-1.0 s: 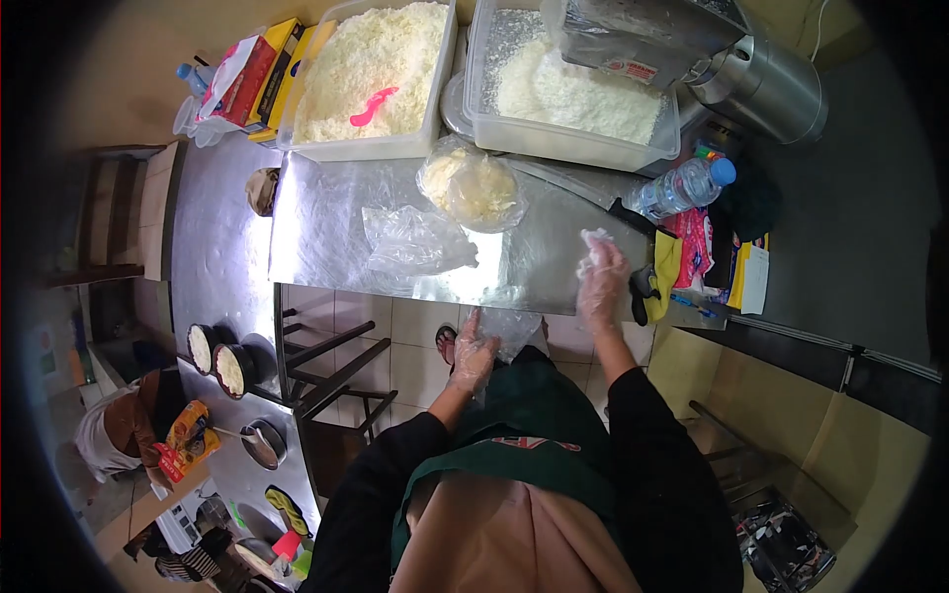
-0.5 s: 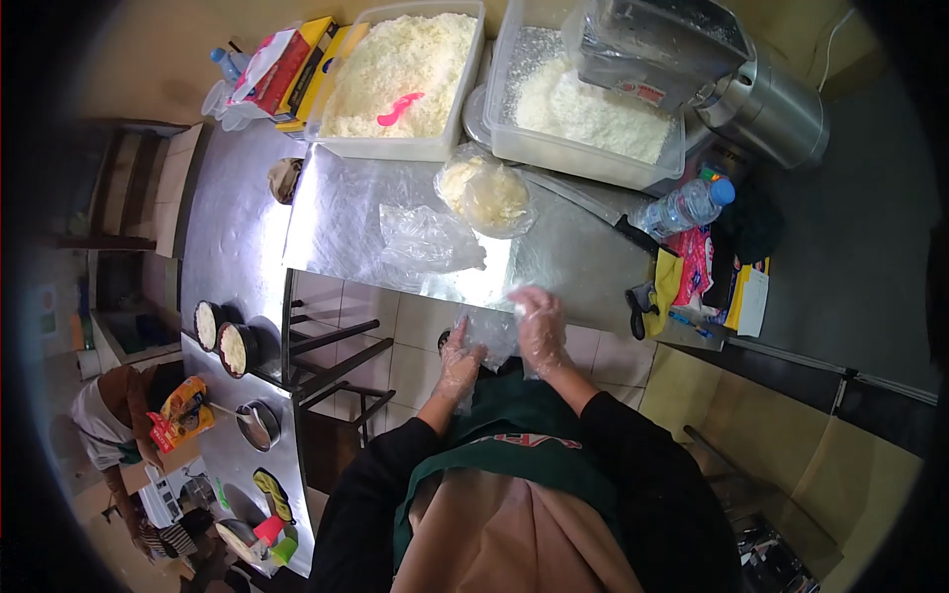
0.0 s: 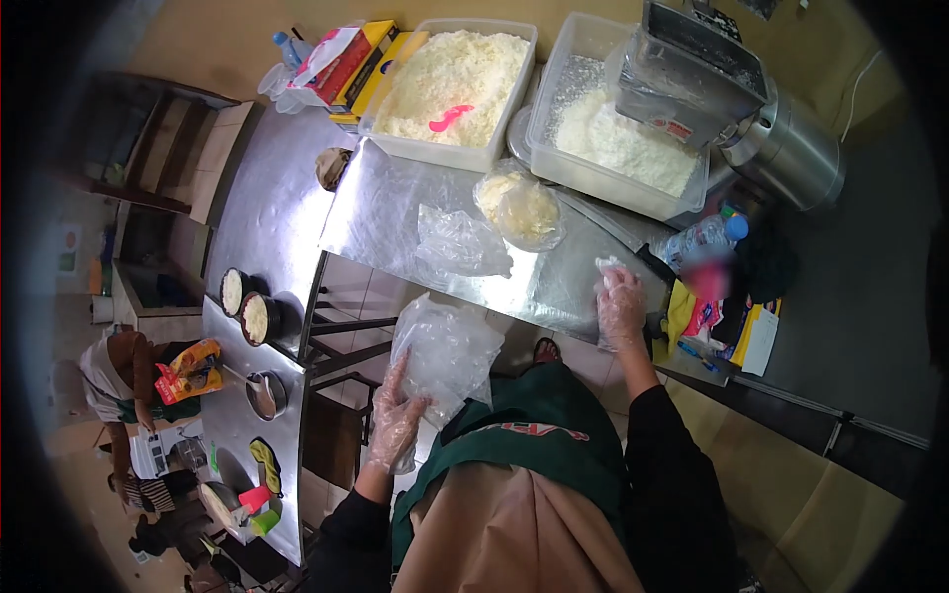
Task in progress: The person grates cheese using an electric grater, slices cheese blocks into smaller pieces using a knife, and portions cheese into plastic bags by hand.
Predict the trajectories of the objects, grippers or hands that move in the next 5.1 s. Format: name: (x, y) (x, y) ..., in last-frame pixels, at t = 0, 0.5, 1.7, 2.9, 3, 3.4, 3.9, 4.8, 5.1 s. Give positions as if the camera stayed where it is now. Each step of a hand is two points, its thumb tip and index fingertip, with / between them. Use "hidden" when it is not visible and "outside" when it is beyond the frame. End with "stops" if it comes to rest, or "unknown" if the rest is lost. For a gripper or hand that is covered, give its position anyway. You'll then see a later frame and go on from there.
crumpled white tissue: (609, 268) hidden hidden (611, 271) (611, 271) (611, 271) (611, 271) (616, 274) (564, 269)
large clear plastic bag: (446, 353) (550, 276) (512, 252) (553, 261) (553, 261) (553, 261) (531, 270) (435, 258) (355, 206)
crumpled clear plastic wrapper: (461, 243) (461, 243) hidden (455, 237) (453, 231) (460, 215) (455, 225) stops
left hand: (430, 401)/(414, 351) (550, 332)/(556, 276) (480, 164)/(474, 170) (431, 220)/(430, 219) (426, 209)/(424, 206) (427, 197)/(425, 173) (464, 236)/(465, 204) (375, 240)/(371, 190) (306, 217)/(297, 204)
right hand: (604, 286)/(603, 268) (579, 229)/(581, 219) (562, 197)/(567, 194) (469, 218)/(475, 198) (459, 216)/(465, 203) (472, 205)/(480, 193) (572, 321)/(603, 286) (617, 300)/(622, 267) (569, 284)/(574, 259)

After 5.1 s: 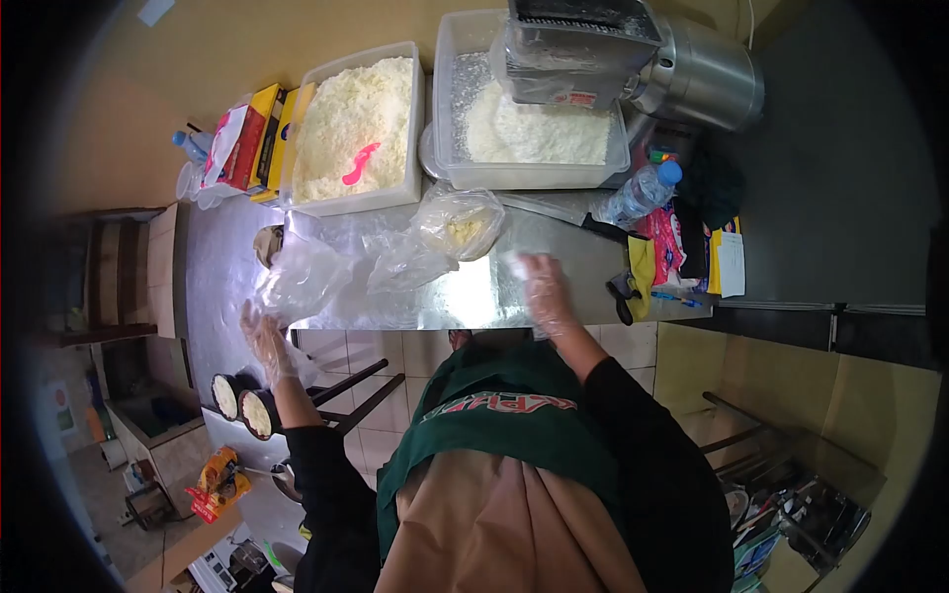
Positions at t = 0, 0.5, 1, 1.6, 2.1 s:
crumpled white tissue: (517, 267) (519, 269) (519, 269) (530, 291) (515, 271)
large clear plastic bag: (304, 279) (321, 261) stops
long black-handled knife: (564, 213) (568, 215) (545, 228) (539, 256) (529, 238)
left hand: (263, 309)/(251, 298) (267, 261)/(261, 269) (315, 264)/(279, 238) (534, 293)/(557, 273) (518, 290)/(520, 276)
right hand: (527, 279)/(524, 253) (598, 233)/(597, 219) (579, 243)/(582, 235) (589, 277)/(592, 268) (539, 275)/(534, 262)

